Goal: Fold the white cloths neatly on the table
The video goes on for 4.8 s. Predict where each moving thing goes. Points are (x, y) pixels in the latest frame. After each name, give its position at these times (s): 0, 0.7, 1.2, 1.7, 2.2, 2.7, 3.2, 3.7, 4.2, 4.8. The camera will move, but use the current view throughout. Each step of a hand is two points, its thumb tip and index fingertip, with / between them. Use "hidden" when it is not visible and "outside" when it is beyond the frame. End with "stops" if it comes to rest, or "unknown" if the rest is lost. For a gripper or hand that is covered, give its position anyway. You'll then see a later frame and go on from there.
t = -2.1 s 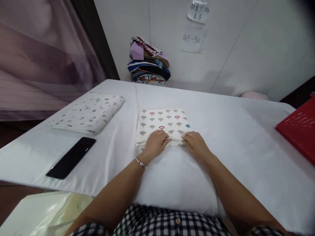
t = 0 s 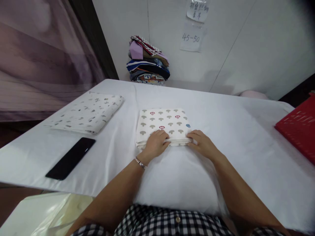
left hand: (169, 142)/(168, 141) (169, 142)/(168, 140) (170, 142)/(169, 140) (170, 142)/(168, 141) (170, 142)/(169, 141) (170, 142)/(169, 141) (169, 140)/(166, 142) (148, 145)/(147, 143) (143, 148)/(147, 144) (143, 147)/(147, 143)
right hand: (189, 143)/(186, 137) (191, 142)/(189, 139) (191, 140)/(190, 137) (189, 139)/(189, 135) (192, 140)/(190, 135) (180, 147)/(176, 134) (176, 149)/(173, 135) (177, 149)/(173, 137) stops

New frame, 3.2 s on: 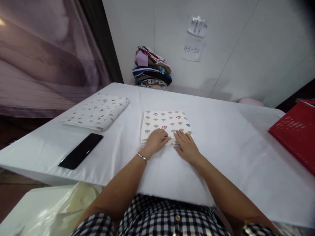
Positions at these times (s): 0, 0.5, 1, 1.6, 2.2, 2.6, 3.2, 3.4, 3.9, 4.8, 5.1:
left hand: (170, 138)/(167, 139) (151, 141)/(150, 140) (147, 143)/(150, 140) (147, 142)/(150, 139) (153, 145)/(154, 141) (151, 143)/(152, 142) (159, 142)/(159, 141) (159, 142)/(159, 141) (164, 139)/(165, 140) (175, 140)/(173, 142) (174, 141)/(172, 144)
right hand: (176, 147)/(174, 134) (177, 147)/(173, 135) (178, 146)/(174, 137) (178, 146)/(175, 137) (179, 146)/(174, 136) (179, 146)/(175, 137) (179, 146)/(174, 137) (180, 144)/(175, 138) (180, 142)/(176, 138) (181, 142)/(176, 140) (181, 141)/(177, 141)

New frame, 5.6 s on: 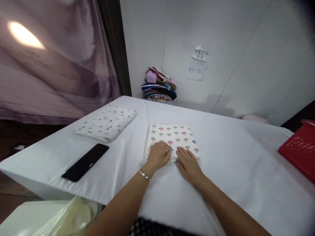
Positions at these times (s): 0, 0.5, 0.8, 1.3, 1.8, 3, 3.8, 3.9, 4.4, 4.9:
left hand: (169, 151)/(172, 150) (163, 147)/(163, 140) (163, 148)/(163, 141) (158, 136)/(156, 131) (155, 136)/(155, 132) (153, 138)/(152, 141) (152, 148)/(146, 155) (150, 149)/(146, 155) (150, 149)/(146, 154) (155, 145)/(154, 137)
right hand: (180, 163)/(175, 153) (181, 141)/(182, 133) (181, 142)/(184, 134) (181, 142)/(183, 135) (176, 135)/(178, 129) (176, 143)/(176, 137) (177, 150)/(175, 144) (178, 151)/(175, 145) (172, 160)/(168, 151) (173, 160)/(167, 150)

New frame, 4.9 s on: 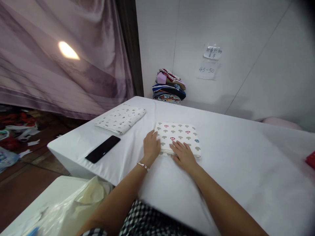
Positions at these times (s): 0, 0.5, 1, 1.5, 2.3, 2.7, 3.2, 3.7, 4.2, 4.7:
left hand: (158, 139)/(158, 133) (174, 144)/(173, 138) (174, 145)/(173, 138) (174, 145)/(174, 139) (179, 151)/(181, 150) (179, 151)/(180, 149) (178, 149)/(178, 151) (178, 149)/(178, 152) (177, 149)/(177, 151) (178, 152)/(177, 153)
right hand: (174, 155)/(170, 145) (175, 158)/(173, 146) (189, 159)/(184, 153) (195, 160)/(193, 151) (197, 155)/(193, 150) (196, 151)/(192, 149) (196, 155)/(193, 154) (195, 153)/(191, 152) (193, 157)/(190, 154) (191, 157)/(191, 155)

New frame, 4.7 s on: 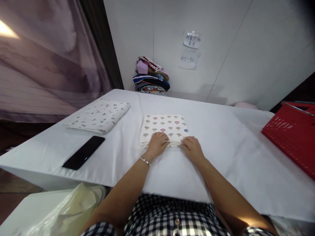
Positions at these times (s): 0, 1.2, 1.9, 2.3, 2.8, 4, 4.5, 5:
left hand: (169, 142)/(168, 142) (168, 140)/(164, 143) (163, 133)/(164, 132) (159, 133)/(157, 127) stops
right hand: (182, 144)/(181, 143) (183, 141)/(182, 144) (168, 139)/(167, 132) (168, 135)/(168, 129) (173, 126)/(174, 120) (181, 132)/(183, 127) (185, 138)/(185, 132) (182, 134)/(185, 127)

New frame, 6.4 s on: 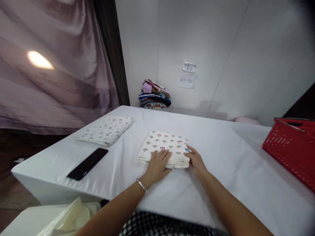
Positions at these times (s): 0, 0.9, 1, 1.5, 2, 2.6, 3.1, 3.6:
white cloth with mushroom print: (164, 148) (165, 149) (164, 149) (164, 147) (181, 140) (182, 125) (179, 152) (179, 153)
left hand: (168, 167)/(171, 153) (160, 162)/(166, 153) (160, 162)/(166, 152) (160, 159)/(164, 149) (158, 152)/(159, 140) (166, 111)/(166, 114) (163, 137)/(162, 135) (165, 138)/(164, 138)
right hand: (184, 153)/(186, 146) (184, 168)/(177, 155) (184, 168)/(177, 156) (179, 163)/(180, 150) (198, 135)/(204, 124) (192, 103)/(191, 105) (183, 133)/(182, 130) (179, 133)/(178, 133)

